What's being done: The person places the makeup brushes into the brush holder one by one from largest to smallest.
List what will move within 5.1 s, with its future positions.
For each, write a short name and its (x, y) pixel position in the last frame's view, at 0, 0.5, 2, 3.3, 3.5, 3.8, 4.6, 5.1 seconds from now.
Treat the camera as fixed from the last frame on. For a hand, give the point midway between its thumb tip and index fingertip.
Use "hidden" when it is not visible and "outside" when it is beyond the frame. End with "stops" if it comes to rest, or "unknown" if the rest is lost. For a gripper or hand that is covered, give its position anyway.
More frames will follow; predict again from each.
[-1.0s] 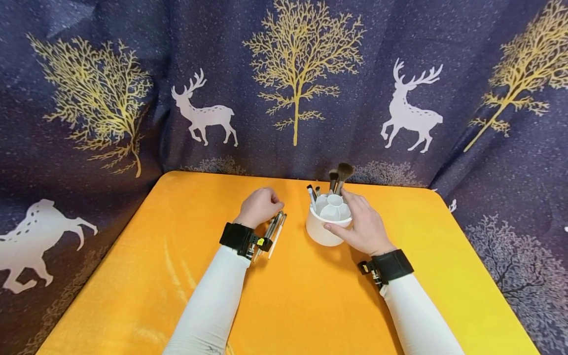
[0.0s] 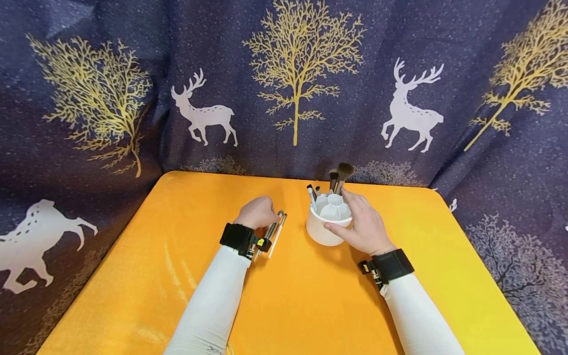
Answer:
small white makeup brush: (269, 231) (269, 231) (270, 229) (266, 225) (267, 222) (269, 216) (277, 204) (283, 197)
left hand: (272, 221) (267, 226) (265, 231) (268, 219) (268, 216) (272, 210) (276, 198) (281, 190)

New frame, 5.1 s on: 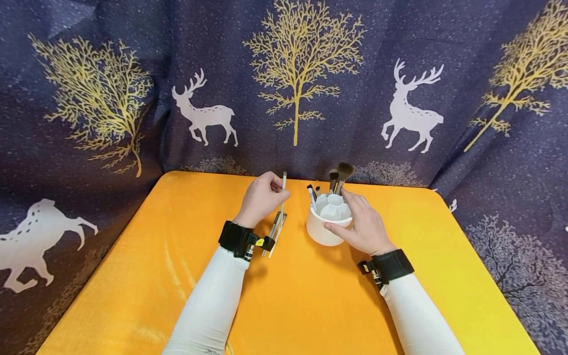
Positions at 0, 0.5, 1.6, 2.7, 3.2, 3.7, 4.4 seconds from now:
small white makeup brush: (283, 197) (286, 191) (295, 183) (308, 190) (315, 202) (317, 196) (317, 196)
left hand: (281, 190) (282, 184) (290, 176) (305, 184) (313, 188) (302, 179) (286, 187)

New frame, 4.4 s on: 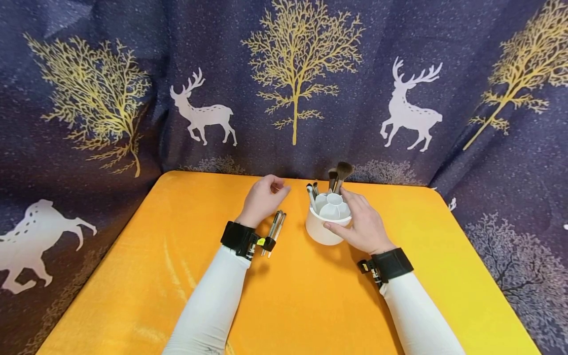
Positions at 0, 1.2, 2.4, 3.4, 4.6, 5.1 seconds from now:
left hand: (285, 186) (274, 216) (271, 225) (271, 225) (266, 219) (268, 218)

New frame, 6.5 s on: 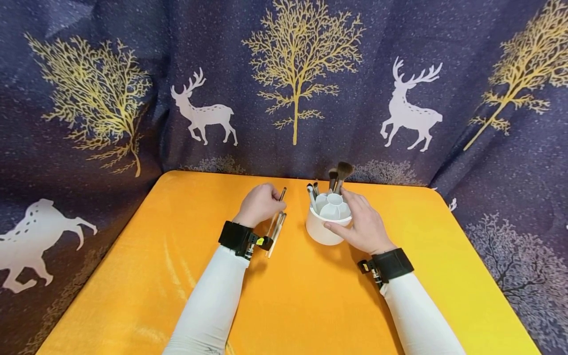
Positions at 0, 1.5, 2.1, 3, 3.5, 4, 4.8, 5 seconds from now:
slim makeup brush with dark ferrule: (276, 210) (294, 194) (301, 187) (310, 193) (316, 199) (316, 199) hidden hidden
left hand: (275, 204) (292, 186) (296, 179) (305, 184) (305, 181) (295, 181) (286, 195) (284, 199)

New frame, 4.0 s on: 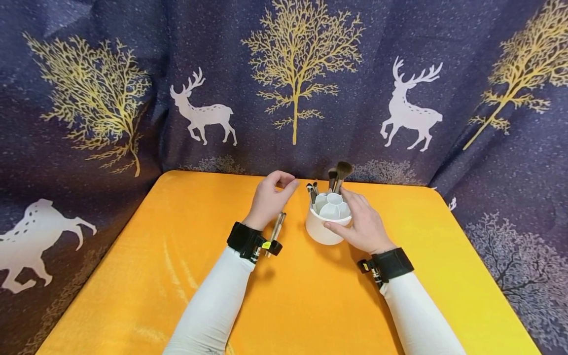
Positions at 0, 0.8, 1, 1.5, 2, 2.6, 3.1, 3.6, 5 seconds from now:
left hand: (295, 181) (286, 195) (284, 199) (276, 210) (271, 217) (270, 224) (269, 225) (270, 226) (274, 224)

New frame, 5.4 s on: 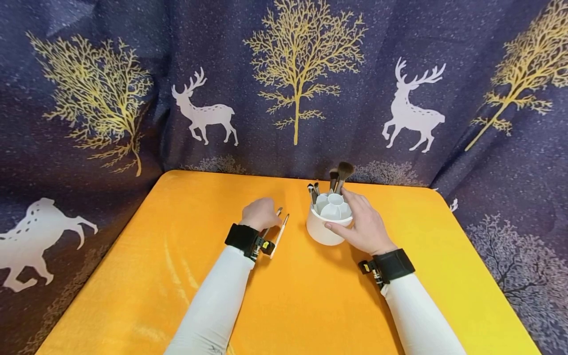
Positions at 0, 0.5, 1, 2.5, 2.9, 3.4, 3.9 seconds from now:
thin white makeup brush with brown tip: (268, 228) (270, 218) (273, 208) (290, 187) (296, 185) (302, 186) (307, 188)
left hand: (274, 221) (271, 213) (273, 200) (286, 180) (292, 180) (297, 180) (302, 182)

